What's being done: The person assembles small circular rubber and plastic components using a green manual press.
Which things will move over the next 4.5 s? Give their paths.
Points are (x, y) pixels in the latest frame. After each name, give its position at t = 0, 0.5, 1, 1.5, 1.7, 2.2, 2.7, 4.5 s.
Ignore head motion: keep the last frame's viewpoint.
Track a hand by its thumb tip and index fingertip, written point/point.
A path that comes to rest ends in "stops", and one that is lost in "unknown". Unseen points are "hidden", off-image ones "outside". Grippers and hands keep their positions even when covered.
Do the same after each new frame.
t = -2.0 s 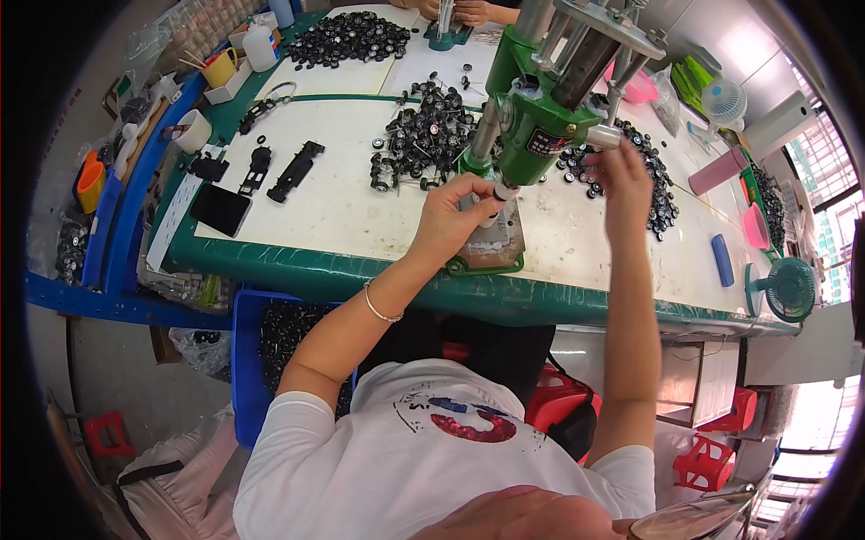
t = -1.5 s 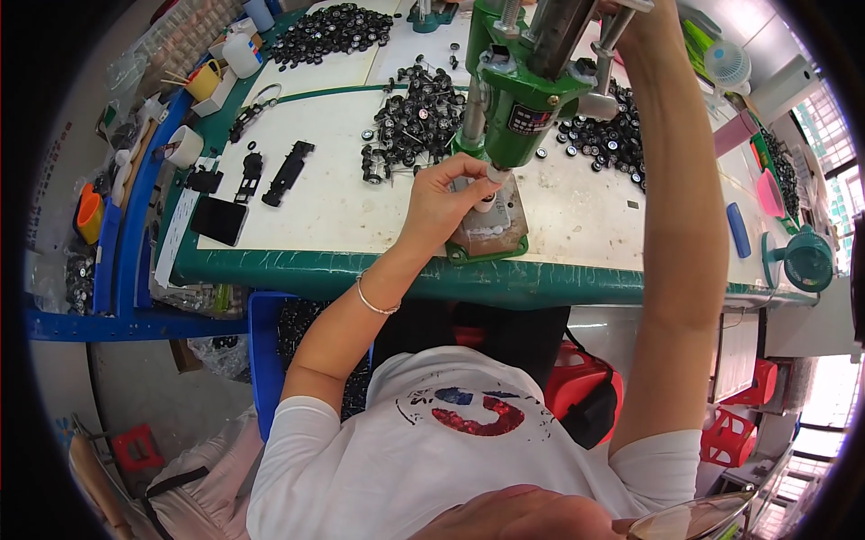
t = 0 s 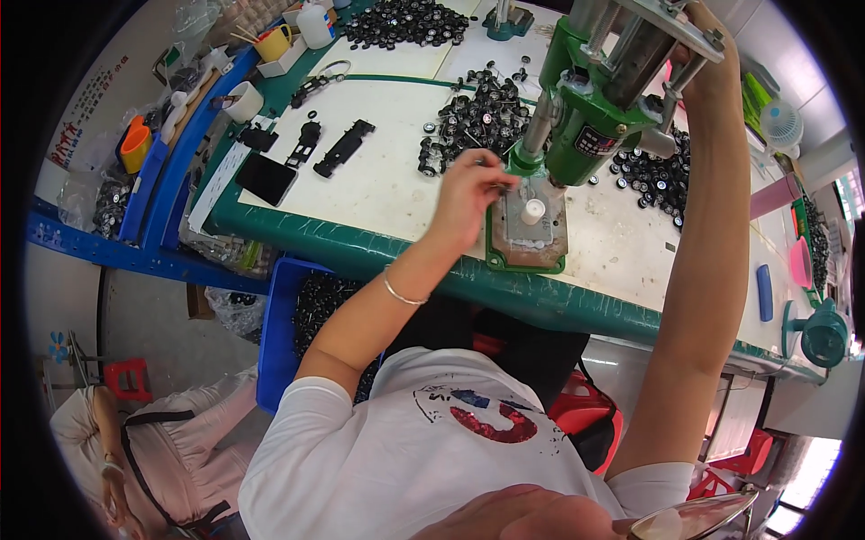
metal press lever: (672, 94) (672, 100) (672, 100) (672, 100) (672, 100) (672, 100) (672, 100) (689, 143)
metal axle with black wheel: (487, 167) (451, 171) (434, 156) (451, 197) (453, 194) (481, 188) (525, 188) (521, 198)
metal axle with black wheel: hidden hidden (459, 150) (479, 191) (481, 189) (514, 187) (552, 193) (549, 200)
small black wheel: hidden hidden (625, 191) (627, 183) (562, 207) (537, 208) (539, 213) hidden
left hand: (504, 173)/(505, 161) (454, 174)/(458, 168) (454, 159)/(453, 153) (478, 202)/(476, 198) (481, 203)/(478, 196) (511, 200)/(511, 192) (550, 201)/(551, 194) (546, 209)/(548, 189)
right hand: outside (630, 181)/(629, 175) (619, 200)/(625, 189) (624, 183)/(624, 181) (571, 195)/(564, 186) (548, 199)/(536, 196) (674, 152)/(655, 139) (803, 143)/(767, 159)

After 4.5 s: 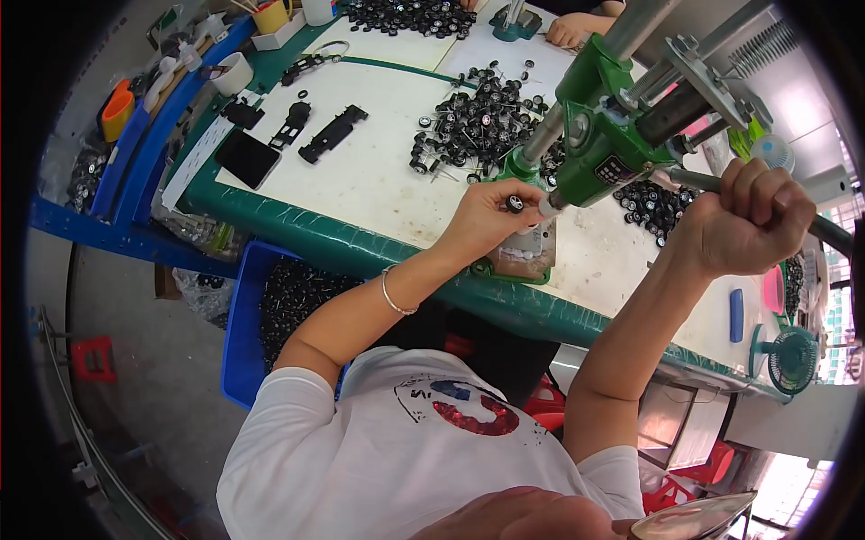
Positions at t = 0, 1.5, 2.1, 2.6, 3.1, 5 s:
metal press lever: (703, 181) (684, 129) (684, 129) (684, 129) (684, 129) (711, 173)
metal axle with black wheel: (514, 204) (442, 171) (415, 160) (410, 166) (422, 200) (491, 199)
metal axle with black wheel: (542, 209) hidden hidden (409, 155) (429, 192) (504, 201)
metal axle with black wheel: hidden hidden (431, 169) (438, 161) (470, 188) (534, 205)
small black wheel: hidden (581, 196) (598, 200) (534, 212) (528, 215) (528, 220)
left hand: (538, 218)/(541, 198) (454, 176)/(441, 172) (433, 160)/(420, 164) (428, 171)/(428, 157) (466, 201)/(465, 197) (536, 213)/(534, 204)
right hand: (809, 201)/(773, 208) (572, 200)/(577, 191) (584, 191)/(584, 190) (542, 204)/(536, 201) (538, 214)/(529, 204) unknown

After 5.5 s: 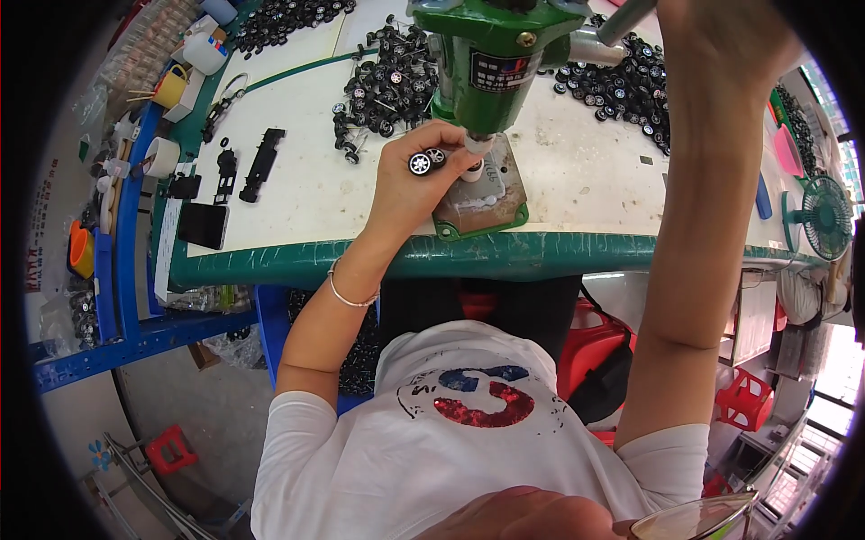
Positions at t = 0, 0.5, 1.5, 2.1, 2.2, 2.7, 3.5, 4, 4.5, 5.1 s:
metal press lever: (639, 18) (653, 32) outside stops
metal axle with black wheel: (419, 163) (432, 169) (320, 165) (322, 172) (316, 177) (329, 181) (332, 186) (339, 177) (339, 179) (337, 189)
metal axle with black wheel: (435, 157) (445, 160) (328, 170) (339, 176) (341, 177) (350, 182) (350, 179) (355, 177) (356, 179) (355, 187)
metal axle with black wheel: (472, 148) (478, 145) (335, 160) (348, 159) (350, 159) (363, 159) (361, 161) (361, 164) (363, 167) (361, 176)
metal axle with black wheel: hidden hidden (349, 153) (363, 156) (367, 164) (380, 161) (380, 153) (386, 149) (388, 150) (388, 159)
handful of black wheels: hidden hidden (666, 122) (687, 143) (683, 134) (649, 124) (570, 117) stops
left hand: (475, 158)/(469, 146) (479, 159)/(474, 126) (347, 164)/(343, 153) (356, 160)/(358, 153) (367, 171)/(369, 151) (385, 165)/(383, 154) (380, 163)/(381, 158) (390, 161)/(387, 157) (390, 163)/(389, 158) (389, 171)/(393, 165)

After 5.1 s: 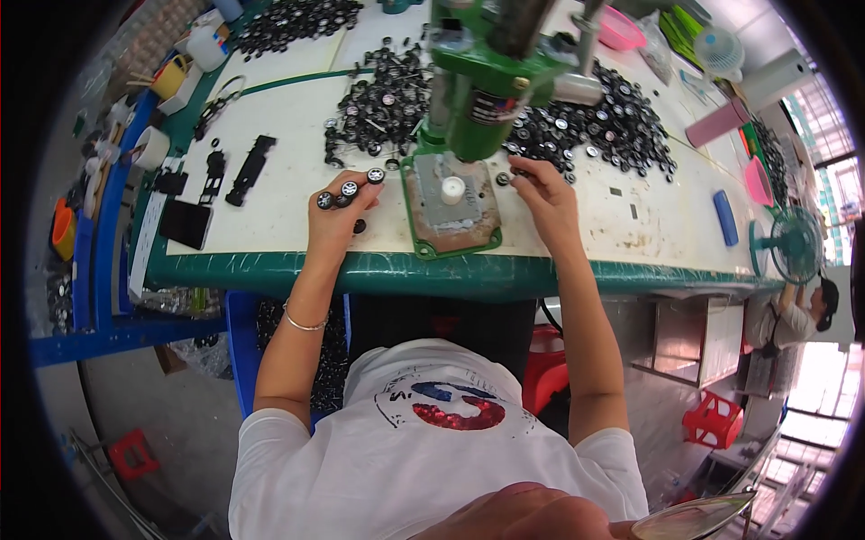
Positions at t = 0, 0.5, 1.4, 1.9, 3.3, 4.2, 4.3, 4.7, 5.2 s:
metal press lever: (588, 38) (588, 38) (588, 38) (588, 38) (606, 56) (627, 60) (602, 38) (587, 38) (594, 37)
metal axle with black wheel: (324, 200) (360, 195) (373, 215) (345, 197) (386, 167) (393, 169) (381, 165) (316, 169) (337, 148)
metal axle with black wheel: (342, 200) (380, 197) (394, 211) (369, 196) (409, 174) (414, 177) (403, 170) (334, 175) (354, 160)
metal axle with black wheel: (349, 189) (391, 185) (390, 195) (371, 182) (422, 159) (425, 163) (413, 157) (331, 164) (350, 143)
metal axle with black wheel: (376, 175) (426, 175) (415, 175) (399, 160) (450, 163) (455, 164) (442, 152) (348, 169) (368, 148)
small black wheel: (519, 171) (454, 191) (452, 185) (447, 180) (447, 180) (447, 180) (444, 178) hidden hidden
left hand: (376, 187)/(379, 182) (424, 190)/(425, 181) (423, 183)/(408, 160) (400, 167)/(397, 159) (450, 174)/(443, 165) (450, 173)/(444, 170) (437, 162)/(431, 159) (370, 170)/(370, 167) (383, 157)/(379, 156)
right hand: (515, 178)/(512, 160) (457, 206)/(451, 182) (455, 197)/(452, 178) (474, 193)/(485, 149) unknown

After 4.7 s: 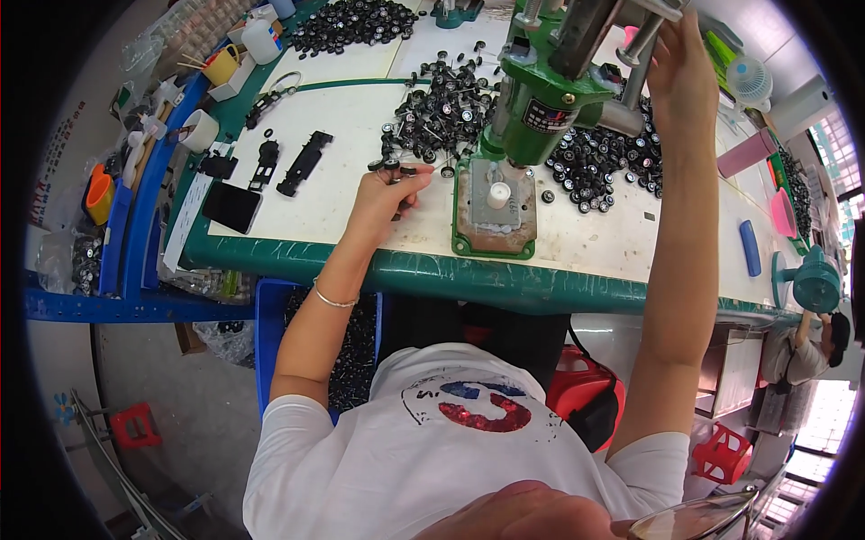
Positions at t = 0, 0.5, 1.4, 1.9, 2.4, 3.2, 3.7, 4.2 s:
metal press lever: (638, 74) (643, 73) (643, 73) (643, 73) (646, 78) (670, 111) (671, 107) (685, 60)
metal axle with black wheel: (376, 167) (397, 151) (425, 169) (453, 164) (452, 159) (448, 170) (457, 168) (380, 181)
metal axle with black wheel: (392, 175) (412, 164) (448, 184) (475, 178) (473, 173) (469, 181) (477, 180) (408, 211)
metal axle with black wheel: (391, 165) (409, 148) (440, 163) (468, 163) (466, 158) (463, 167) (469, 165) (401, 179)
metal axle with black wheel: (407, 171) (426, 155) (467, 173) (491, 176) (490, 171) (487, 177) (493, 176) (411, 175)
metal axle with black wheel: hidden (446, 166) (490, 175) (513, 178) (509, 179) (508, 182) (514, 180) (422, 179)
small black wheel: (547, 196) (548, 193) (504, 189) (504, 194) (504, 194) (504, 194) hidden hidden
left hand: (428, 175)/(427, 172) (440, 165)/(435, 164) (490, 189)/(481, 181) (511, 188)/(507, 179) (512, 183)/(509, 174) (508, 192)/(502, 180) (515, 187)/(511, 176) (416, 185)/(409, 197)
right hand: (685, 18)/(658, 12) (547, 199)/(546, 187) (510, 200)/(513, 168) (693, 56)/(666, 40) unknown

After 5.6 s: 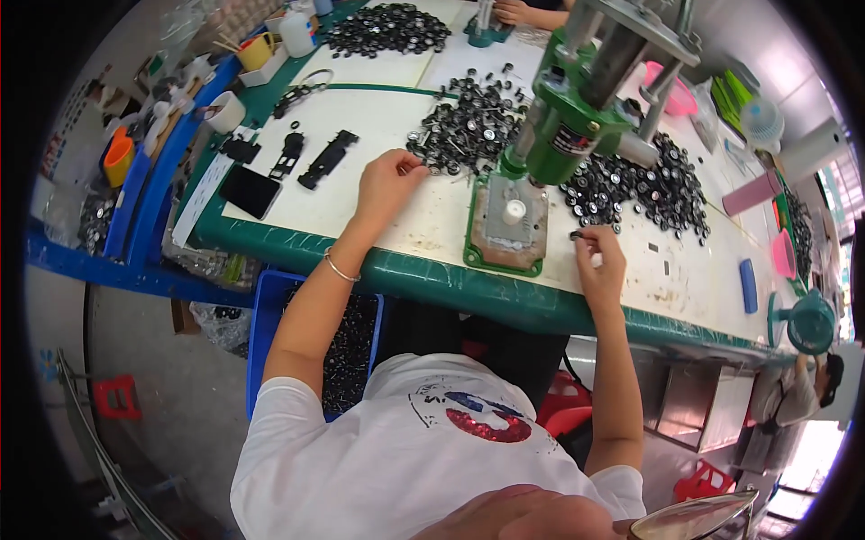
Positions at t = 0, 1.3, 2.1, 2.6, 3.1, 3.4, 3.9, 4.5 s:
metal press lever: (658, 105) (658, 105) (665, 107) (672, 126) (674, 131) (680, 159) (672, 122) (638, 92)
metal axle with black wheel: (416, 167) (418, 174) (530, 196) (525, 200) (520, 200) (528, 197) (454, 190) (378, 185)
small black wheel: (576, 235) (516, 207) (520, 213) (520, 213) (520, 213) hidden hidden hidden
left hand: (423, 173)/(416, 169) (427, 190)/(428, 176) (527, 205)/(525, 199) (529, 205)/(524, 206) (523, 207)/(518, 205) (527, 211)/(525, 198) (444, 173)/(442, 164) (398, 187)/(392, 182)
right hand: (581, 240)/(584, 232) (522, 216)/(527, 201) outside/(670, 6) (754, 18)/(738, 37) (797, 93)/(761, 100) (810, 167)/(768, 172) (694, 34)/(671, 28) (583, 244)/(590, 237)

